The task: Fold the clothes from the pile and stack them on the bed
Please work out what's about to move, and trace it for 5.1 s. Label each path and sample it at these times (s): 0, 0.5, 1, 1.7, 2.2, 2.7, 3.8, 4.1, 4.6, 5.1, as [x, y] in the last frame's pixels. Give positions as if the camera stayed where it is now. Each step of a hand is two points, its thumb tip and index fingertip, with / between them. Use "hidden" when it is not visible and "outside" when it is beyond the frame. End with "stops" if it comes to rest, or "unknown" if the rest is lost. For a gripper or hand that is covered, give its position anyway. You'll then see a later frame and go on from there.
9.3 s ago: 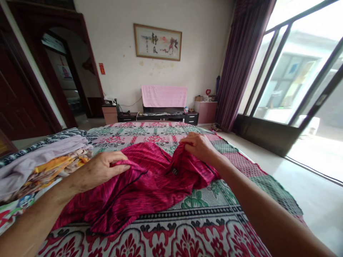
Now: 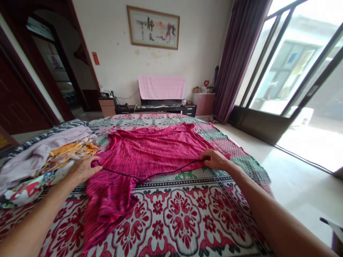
magenta T-shirt with black seams: [153, 153] [150, 153] [151, 153] [151, 153] [153, 153] [151, 150] [155, 159] [151, 160] [152, 162] [157, 161]
right hand: [206, 162]/[201, 161] [202, 167]/[202, 167] [194, 165]/[193, 168] [143, 195]/[135, 197] [131, 212]/[130, 215] [140, 182]/[137, 187] [181, 131]/[178, 128] [172, 130]/[168, 130] [167, 133]/[166, 136] [166, 133]/[166, 132]

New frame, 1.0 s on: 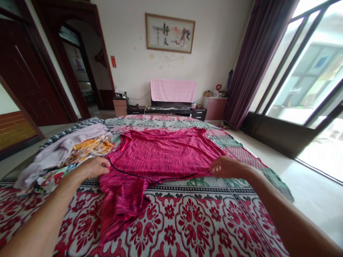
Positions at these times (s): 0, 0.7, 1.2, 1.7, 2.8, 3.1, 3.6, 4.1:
magenta T-shirt with black seams: [163, 156] [164, 156] [166, 156] [165, 153] [165, 162] [161, 162] [161, 164] [166, 164]
left hand: [109, 170]/[109, 169] [103, 192]/[95, 196] [95, 197]/[93, 200] unknown
right hand: [207, 172]/[206, 176] [155, 197]/[148, 199] [144, 213]/[143, 216] [153, 184]/[150, 188] [192, 135]/[190, 132] [183, 133]/[180, 133] [178, 136]/[177, 139] [177, 137]/[177, 135]

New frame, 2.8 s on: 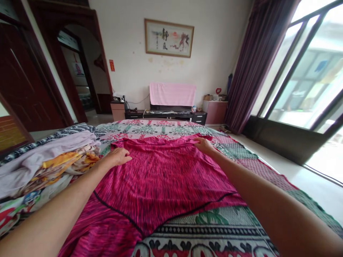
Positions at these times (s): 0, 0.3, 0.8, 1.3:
left hand: [131, 158]/[128, 160] [127, 161]/[127, 156] [134, 148]/[136, 146] [152, 146]/[149, 147]
right hand: [197, 144]/[193, 140] [185, 142]/[181, 141] [179, 145]/[178, 148] [179, 146]/[178, 144]

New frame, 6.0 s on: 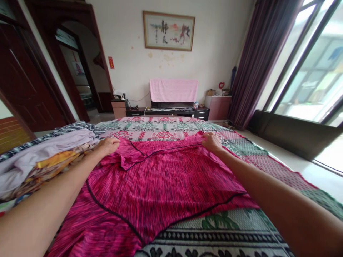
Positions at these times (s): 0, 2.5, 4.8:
magenta T-shirt with black seams: [163, 178] [165, 179] [170, 170]
left hand: [120, 145]/[120, 144] [102, 187]/[102, 191] [98, 202]/[108, 201]
right hand: [205, 141]/[201, 139] [213, 163]/[207, 162] unknown

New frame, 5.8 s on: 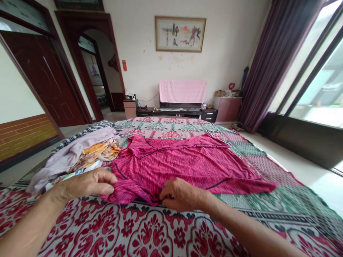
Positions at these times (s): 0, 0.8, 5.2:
right hand: [167, 200]/[163, 206] [165, 180]/[166, 186] [221, 138]/[220, 138]

